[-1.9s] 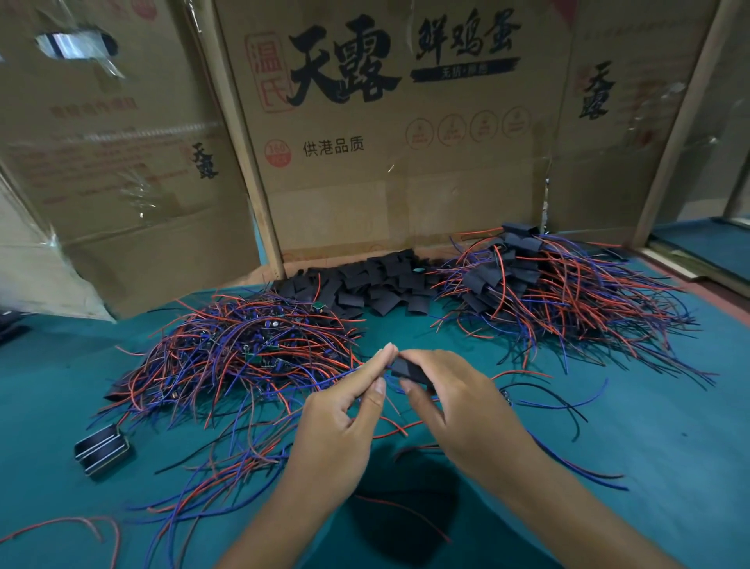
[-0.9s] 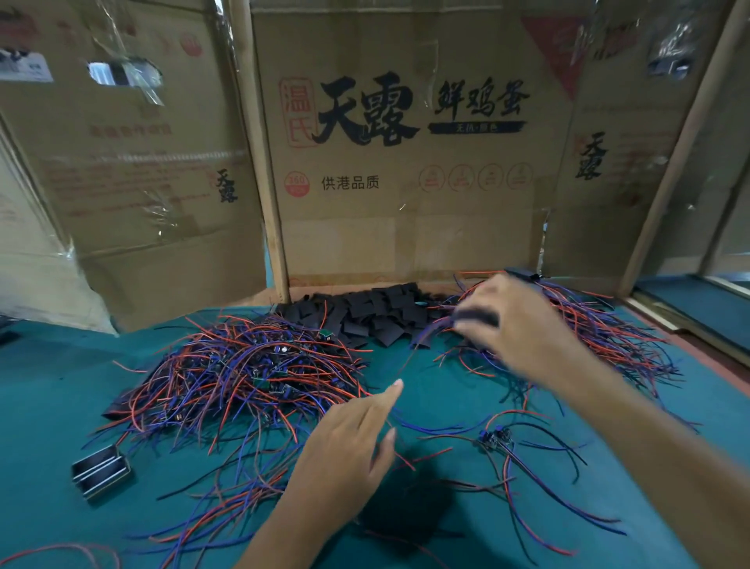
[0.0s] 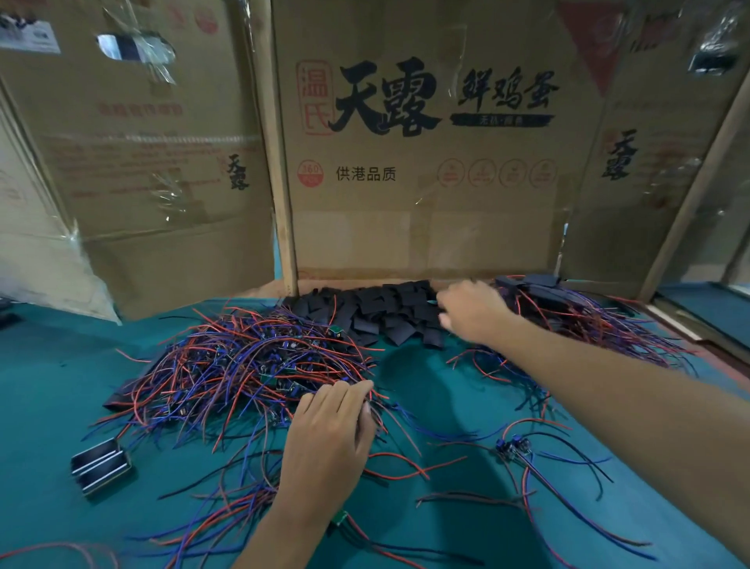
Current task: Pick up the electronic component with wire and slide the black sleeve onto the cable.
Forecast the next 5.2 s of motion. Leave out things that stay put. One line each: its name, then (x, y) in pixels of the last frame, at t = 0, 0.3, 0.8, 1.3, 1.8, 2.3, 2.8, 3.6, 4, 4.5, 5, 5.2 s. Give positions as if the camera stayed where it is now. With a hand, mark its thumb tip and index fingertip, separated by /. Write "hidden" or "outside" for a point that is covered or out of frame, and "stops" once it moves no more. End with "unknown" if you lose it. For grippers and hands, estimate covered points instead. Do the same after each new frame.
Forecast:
black sleeve: hidden hidden (394, 377) (433, 413) (432, 445) (439, 438) (450, 438) (416, 441) (417, 443) (423, 436) (430, 427) (437, 419)
small circuit board with wires: hidden hidden hidden hidden (334, 329) (296, 253) (312, 357) (275, 350) (286, 353) (306, 358) (413, 401) (416, 397)
left hand: (368, 403)/(368, 385) (346, 393)/(349, 380) (371, 408)/(361, 379) (405, 396)/(397, 373) (334, 335)/(338, 324) (291, 251)/(305, 248) (303, 354)/(325, 343) (266, 349)/(286, 339) (275, 350)/(294, 342) (302, 353)/(316, 349) (408, 404)/(425, 387) (420, 405)/(429, 386)
right hand: (441, 315)/(449, 305) (420, 338)/(442, 325) (396, 371)/(410, 381) (444, 416)/(443, 416) (431, 438)/(460, 447) (425, 437)/(422, 416) (446, 401)/(416, 424) (389, 455)/(405, 439) (388, 451)/(406, 439) (396, 449)/(409, 421) (404, 436)/(412, 399) (412, 428)/(421, 386)

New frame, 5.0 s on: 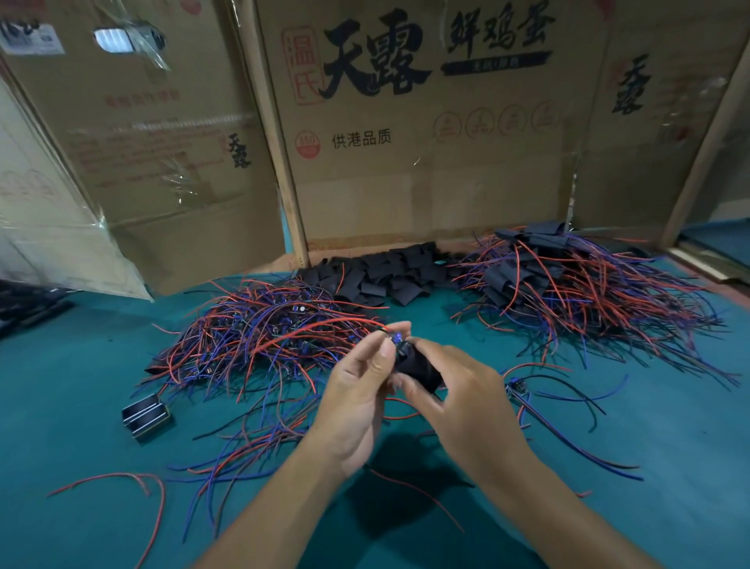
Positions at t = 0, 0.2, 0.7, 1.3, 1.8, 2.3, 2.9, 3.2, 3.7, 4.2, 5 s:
black sleeve: (417, 367) (424, 360) (426, 357) (418, 369) (413, 375) (466, 297) (519, 248) (539, 230) stops
small circuit board with wires: (400, 344) (403, 341) (410, 345) (407, 364) (405, 373) (459, 294) hidden hidden hidden hidden hidden
black sleeve: hidden hidden hidden hidden hidden hidden hidden hidden hidden (380, 282) (408, 356)
left hand: (394, 346)/(411, 331) (405, 347)/(416, 331) (404, 349)/(418, 337) (401, 361)/(405, 359) (399, 373)/(397, 369) (403, 376)/(378, 401) (382, 363)/(358, 390) (378, 362)/(357, 389) (377, 360)/(355, 388) (374, 345)/(360, 322) (406, 354)/(423, 337)
right hand: (392, 375)/(400, 343) (400, 368)/(409, 331) (404, 366)/(414, 331) (402, 384)/(408, 337) (414, 390)/(409, 360) (458, 300)/(459, 284) (539, 218)/(539, 223) (419, 262)/(423, 262) (408, 279)/(418, 265) (393, 277)/(393, 282) (409, 375)/(408, 356)

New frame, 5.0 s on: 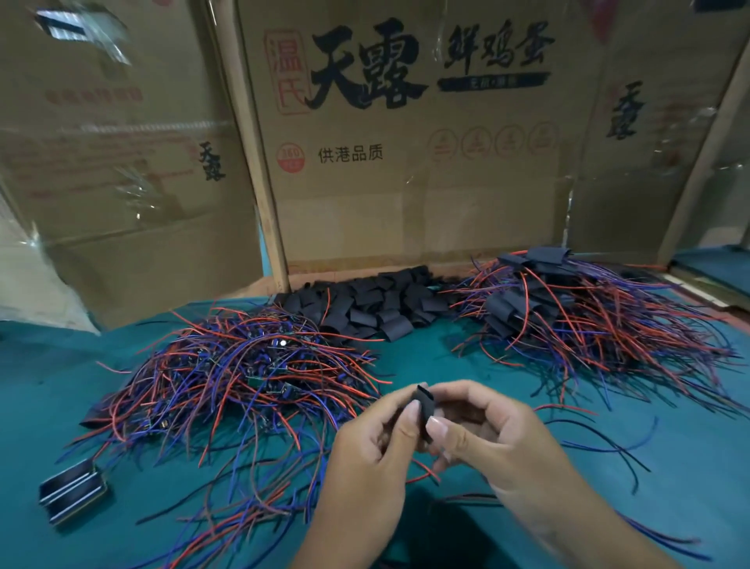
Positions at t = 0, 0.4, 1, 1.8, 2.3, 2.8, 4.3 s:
black sleeve: (422, 408) (451, 405) (451, 403) (442, 411) (444, 411) (451, 402) (493, 371)
small circuit board with wires: hidden hidden hidden hidden hidden (265, 296) (370, 385)
left hand: (419, 406)/(440, 384) (339, 391)/(344, 379) (269, 373)/(267, 380) (291, 337)/(283, 314) (284, 334)/(283, 330) (274, 298)/(272, 289) (388, 400)/(371, 362)
right hand: (425, 436)/(420, 408) (441, 422)/(443, 408) (451, 416)/(442, 403) (443, 424)/(438, 409) (437, 419)/(442, 414) (443, 412)/(450, 404) (494, 386)/(493, 354)

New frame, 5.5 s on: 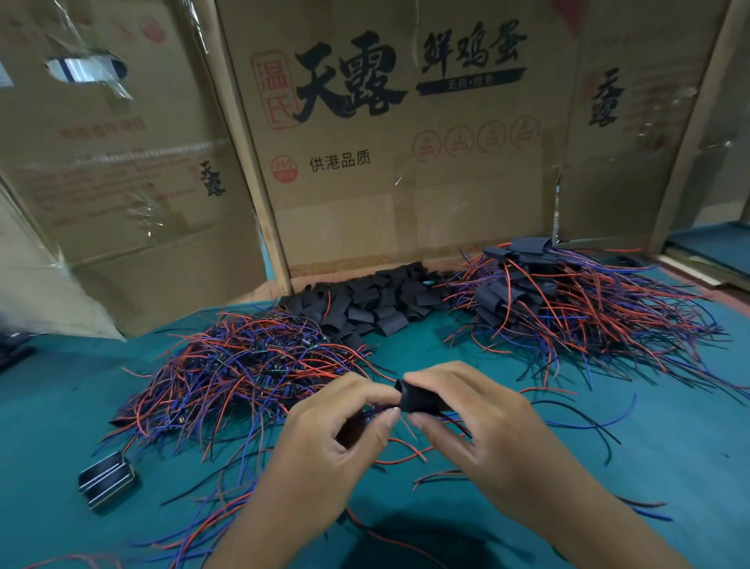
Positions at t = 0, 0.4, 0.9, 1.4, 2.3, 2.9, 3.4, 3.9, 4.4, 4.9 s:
black sleeve: (421, 398) (419, 398) (435, 387) (475, 320) (525, 235) stops
small circuit board with wires: (400, 399) (407, 396) (428, 386) hidden hidden hidden hidden hidden hidden hidden
black sleeve: hidden hidden hidden hidden (381, 295) (435, 404) (441, 406) (446, 404) stops
left hand: (396, 411)/(403, 404) (387, 401)/(401, 398) (385, 397)/(390, 387) (310, 376)/(309, 383) (308, 387)/(301, 406) (250, 385)/(254, 382) (271, 379)/(256, 380) (278, 370)/(266, 379) (285, 387)/(275, 397) (287, 382)/(302, 384)
right hand: (415, 412)/(405, 379) (414, 412)/(403, 378) (428, 398)/(425, 387) (530, 233)/(535, 225) (375, 300)/(384, 290) (427, 361)/(412, 413) (428, 370)/(404, 402) (428, 372)/(410, 400) stops

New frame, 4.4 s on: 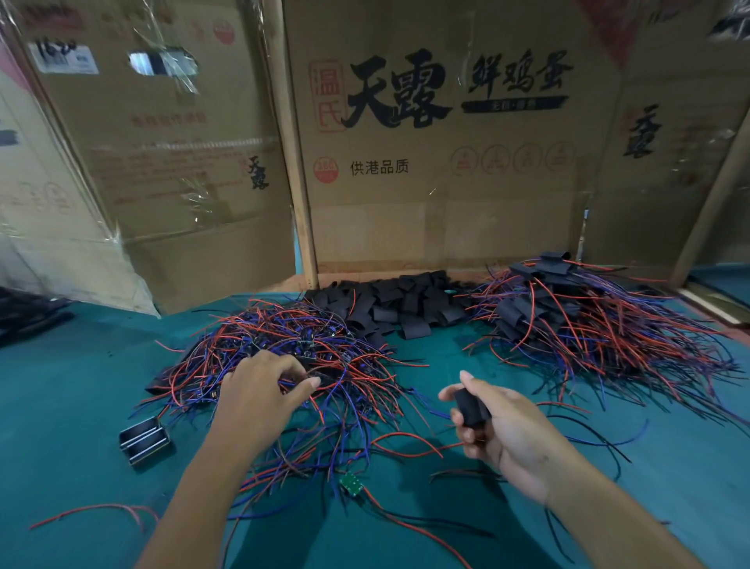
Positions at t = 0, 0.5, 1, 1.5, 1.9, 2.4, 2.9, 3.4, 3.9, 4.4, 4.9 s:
black sleeve: (471, 407) (469, 409) (467, 413) (467, 412) (466, 414) (469, 411) (470, 407) (461, 427) (466, 421) (472, 384) (463, 385)
small circuit board with wires: hidden hidden hidden hidden hidden hidden (291, 363) (316, 343) (305, 358) (310, 367) (309, 367)
left hand: (316, 375)/(306, 383) (321, 370)/(335, 373) (349, 413)/(346, 403) (321, 400)/(330, 409) (337, 415)/(334, 417) (342, 409)/(321, 419) (298, 353)/(295, 366) (305, 336)/(337, 328) (329, 350)/(327, 367) (330, 356)/(334, 378) (334, 352)/(339, 372)
right hand: (456, 375)/(436, 399) (453, 378)/(435, 402) (451, 383)/(434, 406) (450, 383)/(434, 406) (450, 385)/(433, 410) (458, 376)/(435, 409) (463, 383)/(434, 407) (440, 395)/(435, 400) (437, 404)/(436, 404) (445, 395)/(454, 378) (432, 393)/(454, 382)

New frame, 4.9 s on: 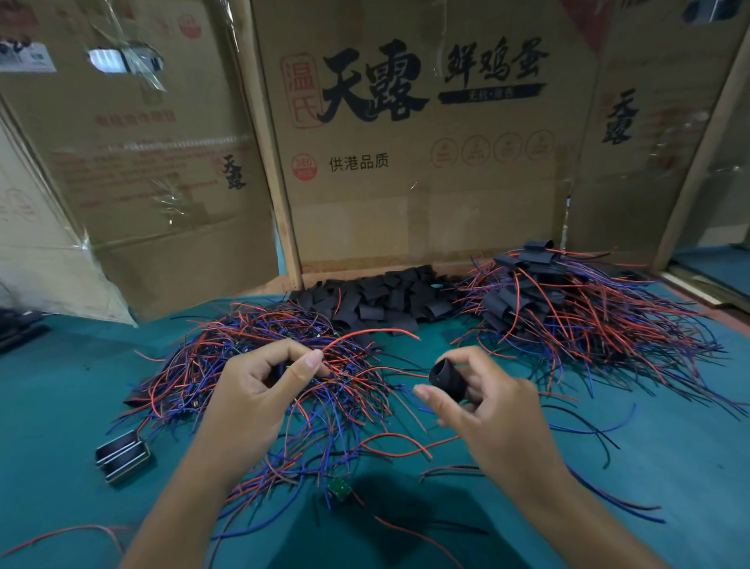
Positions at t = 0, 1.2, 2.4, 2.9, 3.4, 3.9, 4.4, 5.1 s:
black sleeve: (448, 380) (440, 385) (428, 407) (430, 404) (427, 408) (410, 413) (410, 412) (494, 211)
small circuit board with wires: (287, 371) (305, 388) (395, 402) (406, 398) (413, 407) (405, 411) (405, 411) (494, 211)
left hand: (312, 354)/(320, 374) (340, 382)/(343, 398) (396, 418)/(400, 403) (400, 407)/(415, 387) (400, 412)/(407, 403) (394, 411)/(403, 410) (386, 413)/(397, 416) (334, 382)/(319, 410)
right hand: (416, 390)/(438, 378) (414, 396)/(423, 372) (399, 424)/(407, 389) (399, 418)/(413, 392) (398, 422)/(410, 401) (400, 410)/(390, 367) (408, 421)/(412, 425) (504, 210)/(507, 205)

